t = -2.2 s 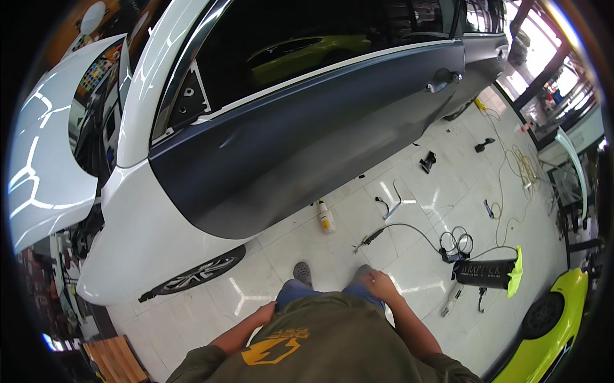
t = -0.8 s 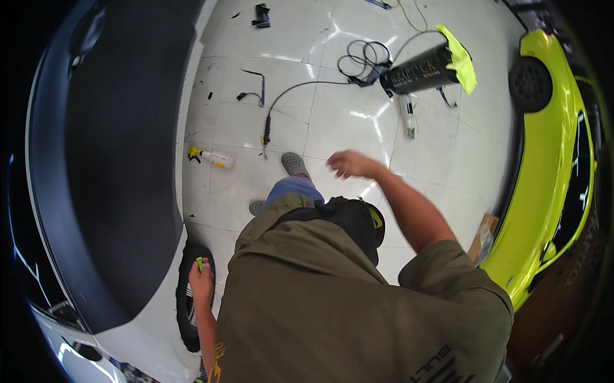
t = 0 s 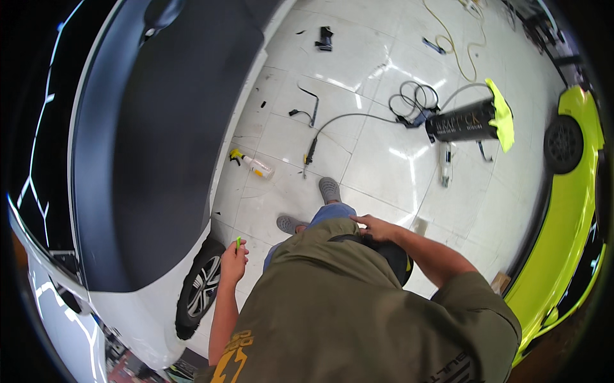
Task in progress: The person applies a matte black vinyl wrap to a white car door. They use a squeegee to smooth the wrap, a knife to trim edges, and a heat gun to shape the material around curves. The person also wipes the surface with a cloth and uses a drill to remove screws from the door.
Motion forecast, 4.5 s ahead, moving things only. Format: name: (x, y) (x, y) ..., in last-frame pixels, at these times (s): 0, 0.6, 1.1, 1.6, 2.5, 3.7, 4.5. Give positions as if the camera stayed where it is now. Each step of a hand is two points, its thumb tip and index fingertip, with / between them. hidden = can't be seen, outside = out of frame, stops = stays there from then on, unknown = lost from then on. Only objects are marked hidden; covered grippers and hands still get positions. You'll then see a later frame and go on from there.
small neon green squeegee: (238, 243) (252, 271) (239, 252) (244, 262) (267, 271) (118, 252) (120, 254)
slim silver utility knife: hidden hidden hidden hidden hidden (194, 182) (81, 239)
left hand: (242, 247)/(245, 244) (253, 273)/(257, 270) (240, 254)/(243, 251) (246, 261)/(252, 263) (275, 277)/(273, 271) (112, 234)/(95, 236) (111, 240)/(99, 246)
right hand: (358, 232)/(350, 226) (389, 249)/(392, 246) (357, 227)/(357, 223) (375, 240)/(371, 237) (344, 209)/(343, 205) (208, 195)/(203, 182) (83, 230)/(78, 238)

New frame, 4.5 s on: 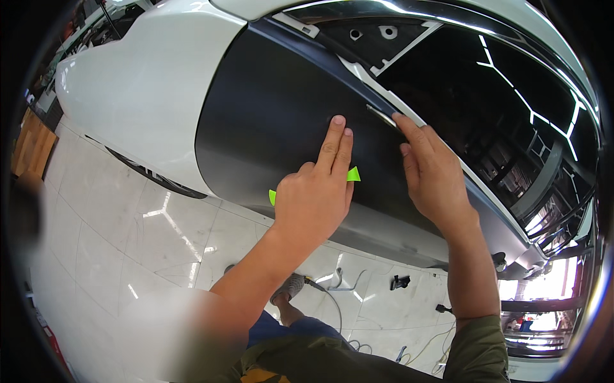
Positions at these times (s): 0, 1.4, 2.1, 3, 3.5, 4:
small neon green squeegee: (315, 186) (322, 186) (324, 181) (325, 185) (283, 171) (256, 176)
slim silver utility knife: (388, 119) (368, 119) (399, 126) (402, 127) (361, 203) (345, 183)
left hand: (345, 176)/(343, 136) (347, 179)/(351, 135) (351, 175)/(358, 136) (348, 176)/(358, 142) (305, 170)/(336, 147) (263, 180)/(297, 160)
right hand: (405, 148)/(399, 121) (402, 139)/(381, 116) (418, 147)/(404, 120) (414, 148)/(405, 125) (367, 193)/(356, 188) (365, 178)/(354, 163)

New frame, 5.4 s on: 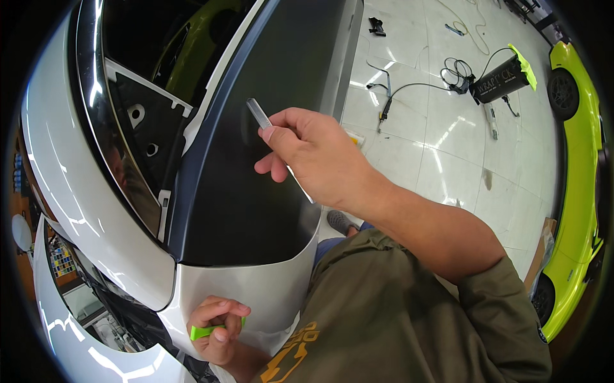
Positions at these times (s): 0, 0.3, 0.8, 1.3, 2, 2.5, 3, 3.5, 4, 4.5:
slim silver utility knife: (279, 148) (275, 149) (275, 141) (273, 138) (276, 145) (280, 148) (278, 156) (280, 169) (272, 162) (276, 154)
left hand: (220, 335)/(224, 302) (220, 334)/(223, 302) (223, 334)/(226, 302) (225, 332)/(229, 301) (225, 332)/(230, 302) (227, 328)/(232, 300) (228, 329)/(232, 299) (229, 328)/(233, 298) (234, 325)/(236, 296) (237, 324)/(238, 294)
right hand: (269, 129)/(266, 143) (265, 132)/(264, 146) (268, 126)/(267, 142) (267, 128)/(265, 142) (265, 130)/(265, 144) (266, 126)/(267, 146) (260, 135)/(267, 155) (264, 153)/(278, 169) (278, 163)/(291, 173) (287, 164)/(302, 164)

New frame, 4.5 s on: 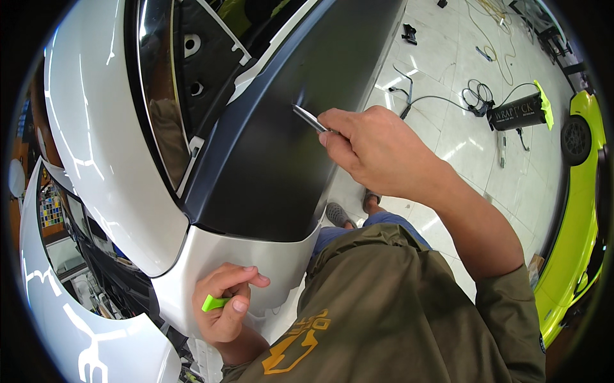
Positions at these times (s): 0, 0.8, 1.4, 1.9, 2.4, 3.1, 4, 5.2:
small neon green squeegee: (215, 304) (222, 292) (265, 243) (259, 239) (262, 233) (259, 230) (330, 98) (329, 95)
slim silver utility knife: (319, 126) (322, 113) (321, 97) (323, 90) (322, 84) (330, 69) (324, 45) (315, 47)
left hand: (244, 301)/(249, 269) (249, 280)/(247, 249) (272, 219)/(250, 208) (267, 214)/(250, 207) (271, 209)/(252, 204) (272, 204)/(254, 201) (329, 98)/(298, 88) (329, 92)/(298, 85)
right hand: (331, 138)/(343, 142) (344, 123)/(345, 114) (344, 101)/(342, 93) (350, 87)/(338, 82) (354, 75)/(336, 72) (358, 55)/(337, 56) (357, 30)/(332, 31) (362, 32)/(318, 33)

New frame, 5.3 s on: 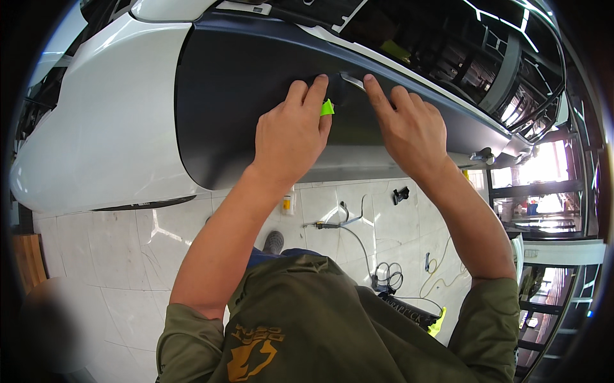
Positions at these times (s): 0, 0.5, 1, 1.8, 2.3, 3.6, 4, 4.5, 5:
small neon green squeegee: (325, 108) (327, 109) (301, 124) (299, 123) (322, 113) (147, 39) (141, 41) stops
slim silver utility knife: (358, 83) (364, 85) (361, 84) (372, 93) (374, 101) (365, 122) (358, 126) (332, 149) (319, 146)
left hand: (327, 108)/(323, 82) (329, 109)/(326, 82) (332, 111)/(337, 82) (330, 112)/(335, 82) (324, 114)/(327, 85) (180, 54)/(208, 42) (162, 62)/(200, 48) stops
right hand: (388, 114)/(372, 79) (389, 117)/(378, 83) (391, 112)/(377, 80) (386, 115)/(384, 92) (383, 123)/(384, 103) (358, 130)/(356, 140) (350, 133)/(343, 149) (339, 131)/(328, 141) (328, 128)/(316, 134)

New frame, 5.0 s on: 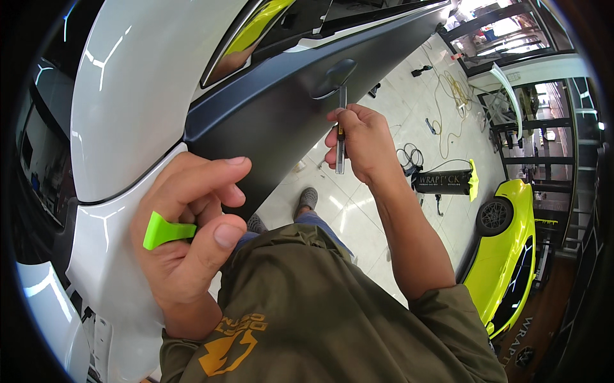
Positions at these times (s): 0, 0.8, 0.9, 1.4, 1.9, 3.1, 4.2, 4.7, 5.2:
small neon green squeegee: (168, 231) (265, 183) (294, 171) (325, 143) (288, 104) (318, 97) (415, 81) (388, 124) hidden
slim silver utility knife: (342, 130) (360, 73) (354, 84) (426, 117) (416, 206) (393, 126) (450, 97) (436, 81) (439, 47)
oval cutout of black vinyl: (335, 79) (339, 84) (338, 95) (413, 133) hidden hidden hidden hidden hidden
left hand: (239, 227)/(230, 165) (300, 170)/(293, 146) (313, 157)/(306, 133) (319, 130)/(313, 110) (320, 78)/(307, 75) (316, 96)/(295, 53) (420, 82)/(415, 83) (397, 133)/(390, 129) (419, 155)/(417, 158)
right hand: (339, 112)/(328, 120) (339, 86)/(345, 92) (343, 89)/(347, 94) (417, 124)/(414, 127) (416, 208)/(416, 209) (401, 133)/(395, 128) (447, 99)/(445, 98) (440, 89)/(434, 83) (441, 54)/(436, 50)

